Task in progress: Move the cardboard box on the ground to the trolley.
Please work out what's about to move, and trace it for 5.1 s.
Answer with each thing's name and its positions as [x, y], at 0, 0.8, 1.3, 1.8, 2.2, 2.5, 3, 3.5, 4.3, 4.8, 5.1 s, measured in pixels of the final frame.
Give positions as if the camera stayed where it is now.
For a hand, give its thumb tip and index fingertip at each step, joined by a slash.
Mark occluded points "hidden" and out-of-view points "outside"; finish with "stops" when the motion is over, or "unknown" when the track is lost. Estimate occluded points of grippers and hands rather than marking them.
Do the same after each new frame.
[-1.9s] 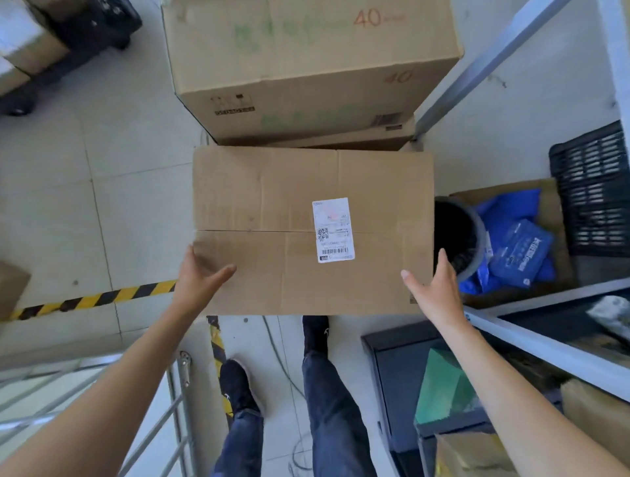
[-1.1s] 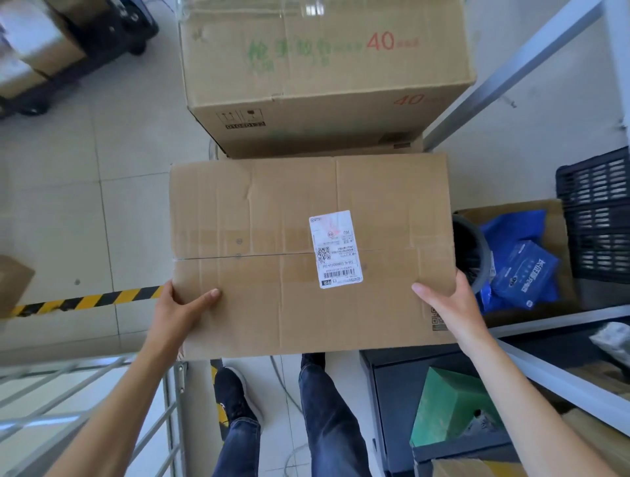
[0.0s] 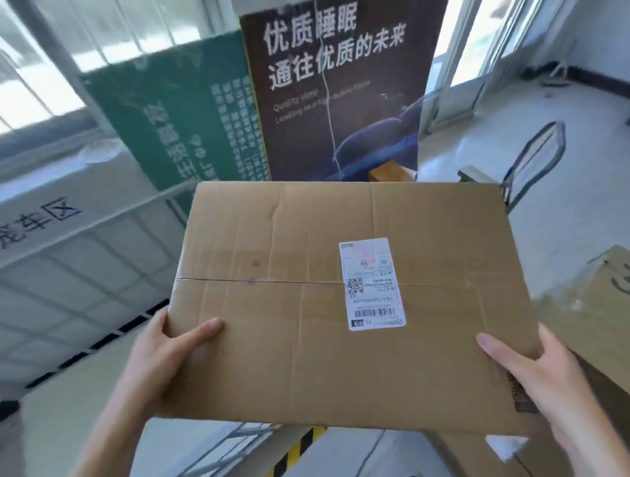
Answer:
brown cardboard box with white label: [349, 300] [70, 349] [43, 424] [92, 440] [116, 453] [118, 454] [124, 443] [193, 353] [218, 300] stops
left hand: [220, 325]/[200, 309] outside outside outside outside outside outside [171, 386]/[140, 380] [197, 333]/[184, 320] [168, 341]/[161, 327] [115, 347]/[111, 325]
right hand: [480, 338]/[500, 325] [156, 309]/[187, 286] [95, 390]/[132, 370] [127, 413]/[151, 396] [155, 445]/[166, 411] [157, 464]/[153, 425] [165, 446]/[169, 409] [232, 357]/[227, 337] [226, 333]/[227, 312] [204, 333]/[211, 314] [151, 351]/[159, 326]

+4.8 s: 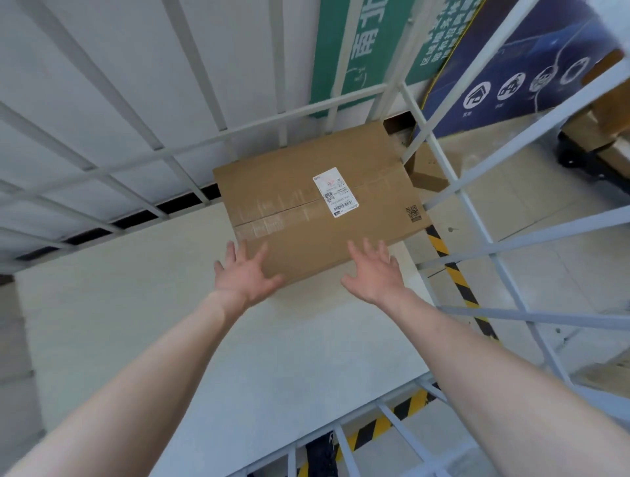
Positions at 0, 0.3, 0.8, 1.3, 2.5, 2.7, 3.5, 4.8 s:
left hand: [282, 274]/[262, 240] [238, 313]/[215, 243] unknown
right hand: [345, 275]/[352, 240] [333, 346]/[335, 276] unknown

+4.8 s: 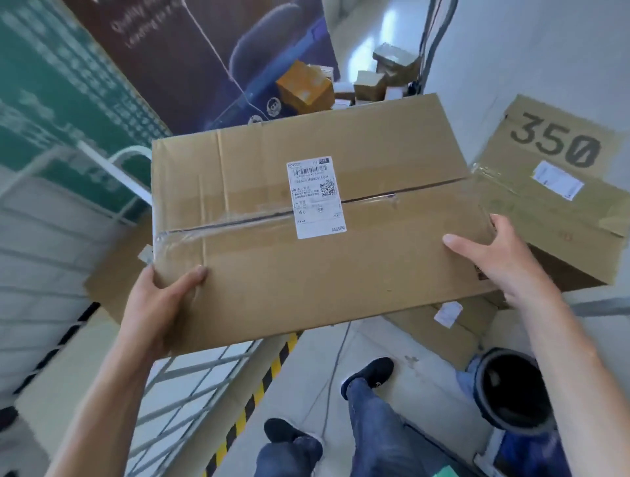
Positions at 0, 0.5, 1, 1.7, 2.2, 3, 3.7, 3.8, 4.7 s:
cardboard box with clear tape and white label: [315, 221] [84, 321] [7, 362] [158, 325] [201, 320] [227, 314] [226, 313] [225, 313] [215, 299]
left hand: [201, 264]/[181, 263] outside outside [49, 392]/[50, 399] [121, 370]/[123, 380] [176, 354]/[169, 365] [195, 347]/[174, 336] [187, 346]/[171, 336] [91, 330]/[94, 310]
right hand: [445, 235]/[469, 218] [113, 343]/[187, 278] outside/[66, 270] [158, 287]/[177, 273] [207, 283]/[221, 271] [209, 317]/[213, 292] [217, 319]/[208, 297] [216, 312]/[207, 294] [102, 326]/[125, 292]

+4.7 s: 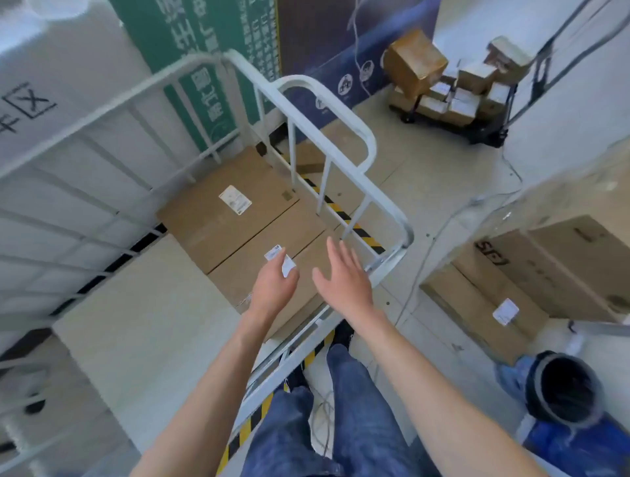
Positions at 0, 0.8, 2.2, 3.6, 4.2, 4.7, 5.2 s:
cardboard box with brown tape and yellow-cornered label: [484, 305] [484, 305] [494, 297] [543, 272] outside [610, 136] [294, 303]
left hand: [294, 267]/[283, 246] [607, 305]/[602, 274] [475, 281]/[463, 269] [500, 241]/[488, 230] [590, 170]/[531, 162] [499, 180]/[408, 186] outside
right hand: [315, 266]/[331, 236] outside [519, 331]/[532, 338] [600, 317]/[607, 333] outside outside [424, 207]/[433, 185]

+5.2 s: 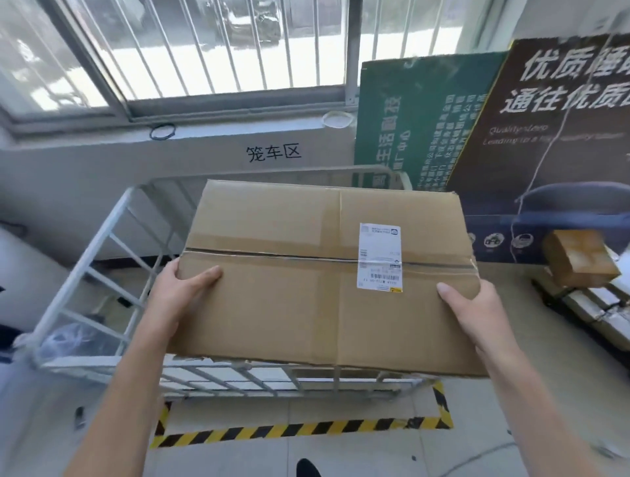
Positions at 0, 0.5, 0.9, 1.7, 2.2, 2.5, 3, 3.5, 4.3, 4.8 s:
cardboard box with brown tape and yellow-cornered label: [330, 273] [243, 247] [209, 249] [202, 310] [230, 328] [231, 328] [230, 342] stops
left hand: [219, 268]/[201, 262] [149, 254]/[132, 253] [135, 253]/[123, 255] [158, 320]/[154, 319] [207, 336]/[193, 332] [228, 340]/[223, 317] [227, 359]/[220, 334] [227, 346]/[224, 341] [239, 312]/[243, 304] [311, 321]/[313, 309]
right hand: [439, 284]/[460, 284] [331, 240]/[351, 241] [290, 242]/[313, 243] [255, 312]/[277, 304] [259, 342]/[268, 327] [257, 341]/[270, 325] [262, 364]/[271, 340] [270, 342]/[275, 329] [297, 322]/[311, 308] [357, 347]/[368, 329]

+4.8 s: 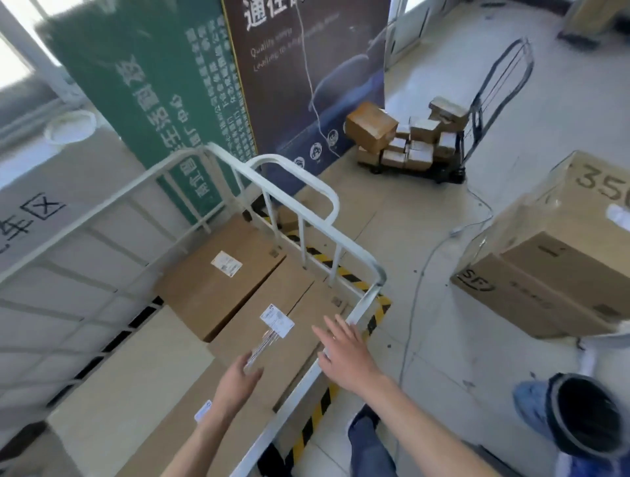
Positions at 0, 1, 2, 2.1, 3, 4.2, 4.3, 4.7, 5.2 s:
cardboard box with red 40 and green print: [581, 251] [581, 251] [544, 273] [539, 276] [505, 201] [220, 336] [195, 356] [165, 389] [199, 403]
left hand: [261, 368]/[250, 353] [592, 243]/[579, 228] [590, 222]/[569, 209] [585, 225]/[562, 211] [591, 140]/[545, 140] outside outside outside outside
right hand: [323, 348]/[315, 322] [624, 259]/[629, 245] outside outside outside [338, 210]/[332, 199] [303, 226]/[302, 214] [207, 285]/[217, 268] [196, 347]/[197, 337]

